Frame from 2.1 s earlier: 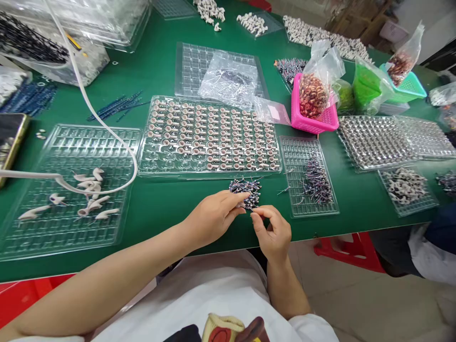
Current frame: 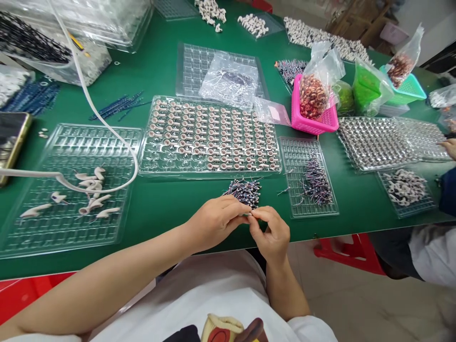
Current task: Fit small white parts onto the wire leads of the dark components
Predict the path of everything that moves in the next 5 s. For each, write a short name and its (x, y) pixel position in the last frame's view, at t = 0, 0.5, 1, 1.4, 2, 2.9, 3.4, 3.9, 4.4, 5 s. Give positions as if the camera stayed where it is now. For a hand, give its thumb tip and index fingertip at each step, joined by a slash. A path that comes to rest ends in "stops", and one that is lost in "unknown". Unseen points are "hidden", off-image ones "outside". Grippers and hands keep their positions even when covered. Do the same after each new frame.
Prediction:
white earbud shell: (247, 216) (247, 212) (105, 184) hidden hidden hidden hidden hidden hidden hidden
white earbud shell: hidden hidden hidden hidden (183, 151) (227, 196) (227, 199) (227, 202) (227, 205) (228, 207)
dark component with wire lead: hidden hidden hidden hidden (255, 210) (245, 211) (246, 218) (246, 214) (246, 213) (248, 216)
left hand: (247, 216)/(251, 212) (243, 216)/(242, 218) (90, 189)/(99, 189) (160, 148)/(159, 148) (181, 151)/(179, 154) (228, 199)/(236, 199) (241, 217)/(241, 219) (244, 212)/(241, 217) (243, 211)/(237, 217) (243, 214)/(236, 219)
right hand: (252, 218)/(251, 217) (254, 217)/(253, 221) (248, 226)/(244, 221) (248, 225)/(244, 222) (262, 216)/(259, 215) (256, 216)/(255, 216) (253, 219)/(251, 220) (251, 219)/(249, 217) (253, 217)/(250, 217) (257, 218)/(254, 219)

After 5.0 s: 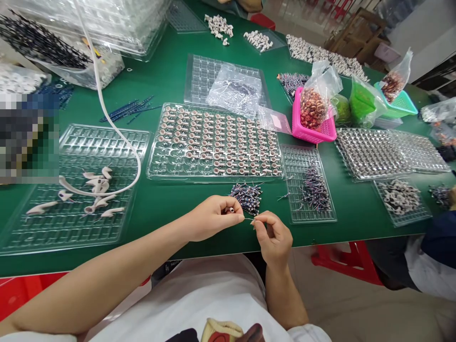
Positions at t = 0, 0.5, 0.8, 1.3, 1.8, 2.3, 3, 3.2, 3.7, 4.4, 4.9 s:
white earbud shell: (230, 210) (226, 202) (232, 200) (239, 202) (242, 205) (243, 207) (246, 211) (246, 214) (248, 216) (250, 222) (253, 227)
dark component with wire lead: (249, 219) (255, 215) (258, 214) (259, 214) (257, 214) (257, 213) (253, 214) (252, 215) (254, 217) (254, 221) hidden
left hand: (245, 218)/(238, 223) (241, 208)/(233, 213) (235, 192)/(246, 203) (245, 206)/(249, 200) (247, 212)/(252, 204) (248, 213)/(252, 206) (246, 217)/(254, 210) (245, 217)/(256, 212) (248, 220)/(257, 213) (250, 225)/(263, 219) (250, 228)/(264, 224)
right hand: (258, 222)/(255, 223) (265, 220)/(262, 220) (266, 219)/(263, 218) (266, 219)/(264, 217) (264, 219)/(263, 217) (264, 219)/(261, 216) (257, 220)/(253, 219) (256, 220)/(252, 220) (256, 220)/(255, 217) (256, 226)/(256, 222) (255, 230)/(257, 229)

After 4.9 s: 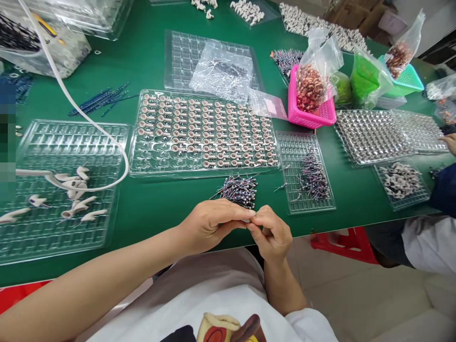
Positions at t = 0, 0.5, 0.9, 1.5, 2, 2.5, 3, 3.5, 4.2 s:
white earbud shell: (247, 222) (245, 219) (250, 211) (248, 215) (243, 217) (70, 188) hidden hidden hidden
white earbud shell: hidden hidden hidden hidden hidden hidden hidden (179, 145) (227, 199)
left hand: (243, 224)/(258, 219) (245, 225)/(257, 216) (243, 216)/(244, 210) (238, 218)/(239, 225) (233, 217)/(232, 228) (64, 198)/(74, 204) (167, 149)/(170, 147) (176, 149)/(179, 151) (227, 195)/(223, 197)
right hand: (250, 225)/(252, 224) (249, 224)/(250, 224) (258, 215)/(258, 217) (257, 213)/(256, 220) (259, 212)/(253, 220) (256, 214)/(250, 215) (255, 214)/(249, 215) (254, 214)/(248, 216) (253, 210)/(248, 210)

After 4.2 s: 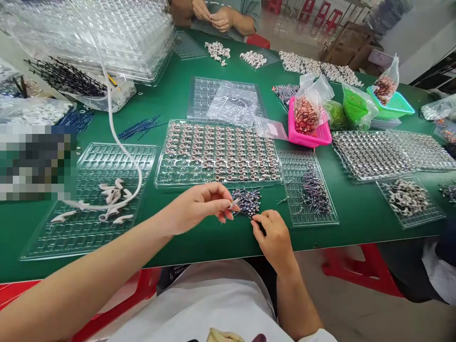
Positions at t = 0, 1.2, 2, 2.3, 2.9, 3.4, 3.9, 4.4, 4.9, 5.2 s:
white earbud shell: (234, 206) (230, 216) (229, 213) (229, 213) (235, 206) (243, 210) (243, 211) stops
left hand: (234, 202)/(230, 205) (245, 221)/(239, 228) (246, 219)/(239, 226) (245, 218)/(238, 225) (238, 207)/(248, 208) (243, 213)/(250, 212) (243, 215)/(249, 212) stops
right hand: (257, 221)/(252, 221) (253, 228)/(252, 223) (254, 226)/(252, 224) (258, 227)/(256, 226) (264, 222)/(264, 220) (262, 224)/(261, 222) (260, 222)/(258, 221) (260, 221)/(258, 221) (256, 223)/(255, 222) (256, 222)/(254, 222)

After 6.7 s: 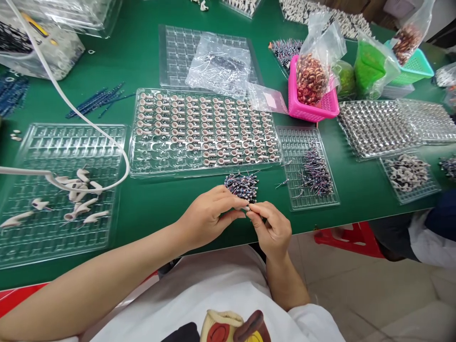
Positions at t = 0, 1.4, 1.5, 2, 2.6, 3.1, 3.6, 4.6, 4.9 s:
white earbud shell: (245, 209) (250, 206) (250, 207) (246, 209) (84, 188) hidden hidden hidden hidden
white earbud shell: hidden hidden hidden hidden hidden hidden (180, 141) (222, 197) hidden
left hand: (244, 212)/(250, 207) (243, 215)/(246, 206) (243, 213)/(246, 207) (237, 208)/(238, 212) (71, 193)/(81, 191) (169, 150)/(168, 146) (181, 140)/(178, 144) (219, 195)/(229, 198) (238, 212)/(236, 219)
right hand: (251, 214)/(248, 209) (256, 210)/(256, 216) (255, 210)/(255, 217) (254, 210)/(253, 217) (254, 210)/(250, 212) (254, 211)/(249, 215) (260, 212)/(255, 215) (252, 215)/(248, 214) (249, 218)/(246, 218)

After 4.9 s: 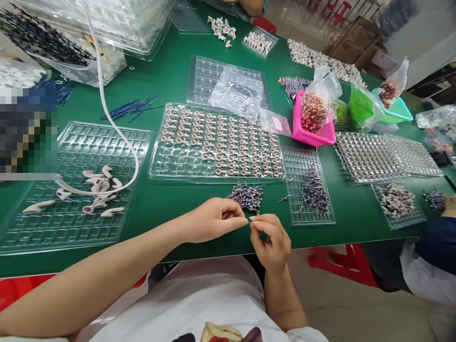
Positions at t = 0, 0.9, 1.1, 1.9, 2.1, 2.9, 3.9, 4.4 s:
dark component with wire lead: (249, 221) (249, 221) (249, 223) (253, 222) (253, 221) (261, 215) (257, 214) (257, 213)
left hand: (247, 220)/(243, 227) (250, 220)/(241, 227) (250, 221)/(241, 228) (248, 219)/(240, 226) (245, 216)/(238, 221) (250, 210)/(246, 213) (249, 208)/(249, 209) (247, 210)/(251, 209)
right hand: (254, 227)/(254, 226) (253, 226)/(253, 223) (254, 227)/(254, 224) (261, 226)/(261, 225) (263, 226)/(263, 224) (267, 221)/(267, 219) (262, 220)/(259, 218) (261, 219)/(259, 219)

